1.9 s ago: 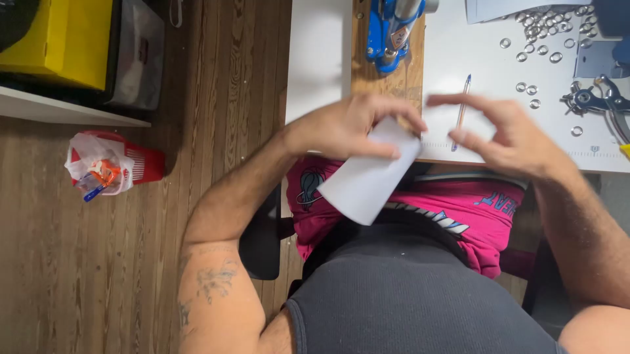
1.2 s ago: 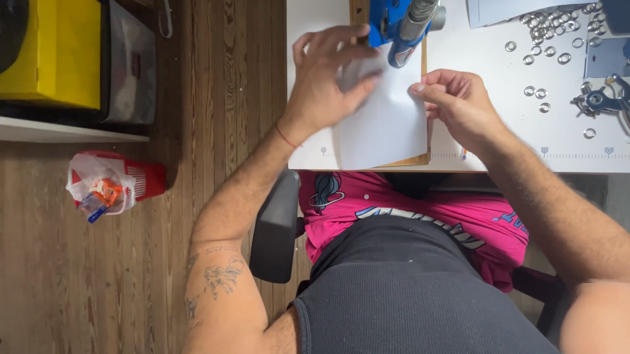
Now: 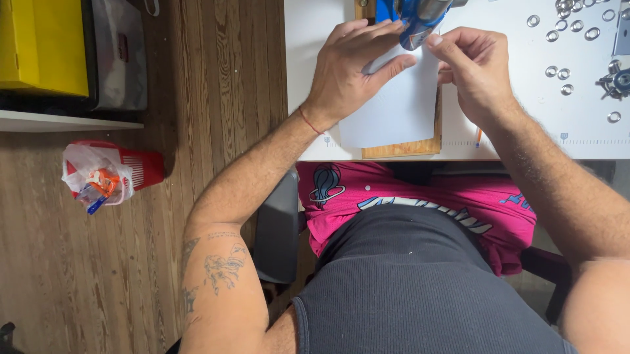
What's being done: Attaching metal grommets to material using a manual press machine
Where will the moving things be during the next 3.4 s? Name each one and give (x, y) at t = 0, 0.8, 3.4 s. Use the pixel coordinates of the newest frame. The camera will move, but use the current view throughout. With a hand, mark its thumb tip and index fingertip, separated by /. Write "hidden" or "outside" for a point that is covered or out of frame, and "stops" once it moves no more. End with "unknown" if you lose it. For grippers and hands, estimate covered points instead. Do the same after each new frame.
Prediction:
left hand: (413, 61)/(408, 32) (414, 58)/(404, 46) (408, 70)/(402, 40)
right hand: (430, 35)/(434, 54) (431, 37)/(434, 53) (605, 276)/(534, 252)

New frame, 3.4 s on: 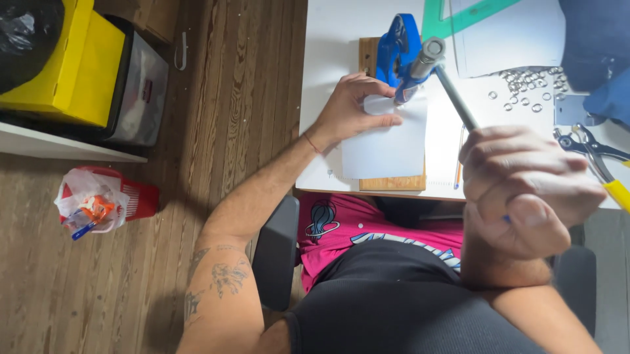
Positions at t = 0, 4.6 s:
white sheet of material: (386, 136) (410, 131)
right hand: (516, 197)/(488, 218) (486, 80)/(503, 81)

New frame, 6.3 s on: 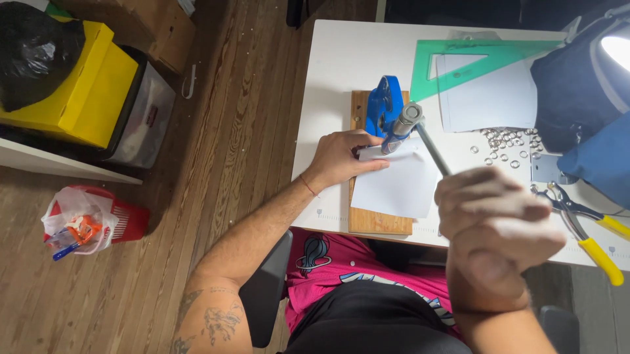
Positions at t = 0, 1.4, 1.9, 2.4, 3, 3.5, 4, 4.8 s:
white sheet of material: (396, 179) (418, 174) (393, 184) (392, 209) (431, 221) (419, 213) (414, 193) (396, 203)
metal press lever with blue grip: (435, 155) (451, 165) (444, 125) (438, 96) stops
left hand: (386, 166)/(381, 146) (395, 56)/(407, 83) (376, 169)/(367, 176) (375, 195)/(377, 196) (422, 198)/(424, 192) (418, 192)/(420, 186) (409, 170)/(405, 166) (400, 185)/(397, 171)
right hand: (479, 256)/(462, 255) (492, 239)/(491, 247) unknown

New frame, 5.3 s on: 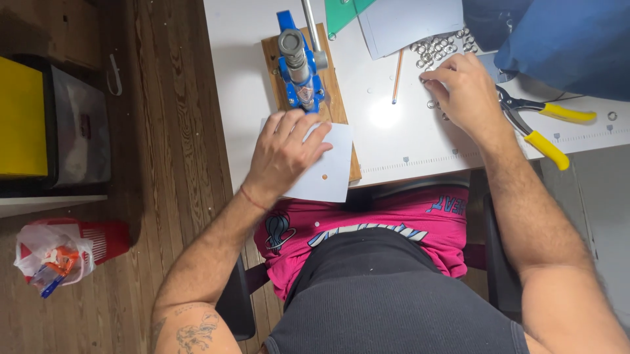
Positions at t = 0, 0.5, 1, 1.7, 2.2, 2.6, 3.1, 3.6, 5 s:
white sheet of material: (310, 162) (301, 160) (301, 160) (291, 165) stops
silver metal grommet: (423, 80) (393, 133) (379, 138) (375, 129) (318, 176) (318, 176) hidden hidden hidden
left hand: (329, 147)/(326, 127) (293, 173)/(259, 161) (315, 196)/(293, 170) (314, 183)/(321, 186) (322, 204)/(316, 201) (320, 200)/(320, 190) (318, 196)/(321, 187) (314, 194)/(317, 185) (310, 193)/(316, 187)
right hand: (427, 84)/(424, 77) (399, 136)/(397, 131) (383, 142)/(379, 131) (373, 134)/(371, 128) (321, 176)/(321, 171) (321, 181)/(318, 172) (336, 206)/(321, 179) (330, 191)/(324, 179) (331, 185)/(321, 183)

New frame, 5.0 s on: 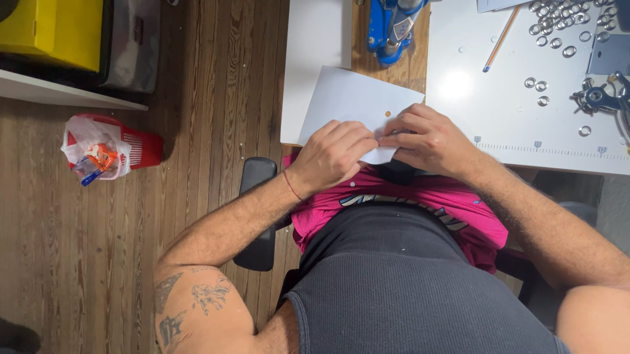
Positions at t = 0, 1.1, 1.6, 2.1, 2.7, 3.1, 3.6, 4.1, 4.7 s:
white sheet of material: (356, 111) (392, 91) (394, 86) (384, 77) (380, 76) (379, 79) (381, 80) (372, 78) (369, 83)
thin metal washer ring: hidden hidden hidden hidden hidden hidden (500, 88) (414, 63) (399, 53)
left hand: (365, 150)/(374, 145) (371, 51)/(363, 37) (397, 56)/(397, 37) (398, 56)/(386, 43) (397, 55)/(387, 44) (398, 57)/(387, 44) (400, 58)/(387, 44) (396, 59)/(387, 34) (394, 63)/(390, 46)
right hand: (390, 146)/(381, 142) (408, 54)/(409, 65) (402, 36)/(399, 44) outside (443, 21)/(438, 13) (421, 158)/(429, 134) (508, 90)/(501, 96) (425, 64)/(423, 70) (396, 51)/(404, 40)

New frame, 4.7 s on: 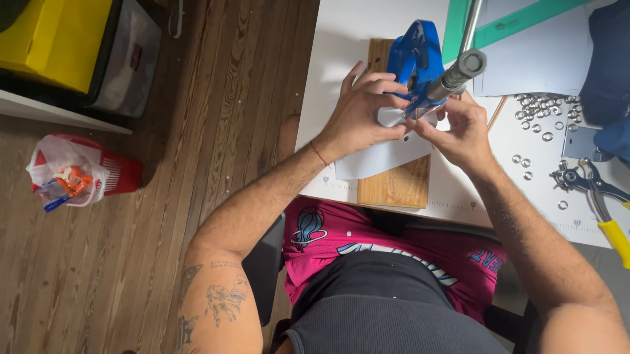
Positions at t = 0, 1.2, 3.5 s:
white sheet of material: (384, 146) (383, 149) (400, 149)
metal press lever with blue grip: (474, 18) (474, 18) (546, 117)
left hand: (408, 131)/(407, 117) (408, 133)/(402, 119) (416, 162)/(416, 131)
right hand: (411, 122)/(419, 113) (412, 124)/(417, 116) outside/(588, 47)

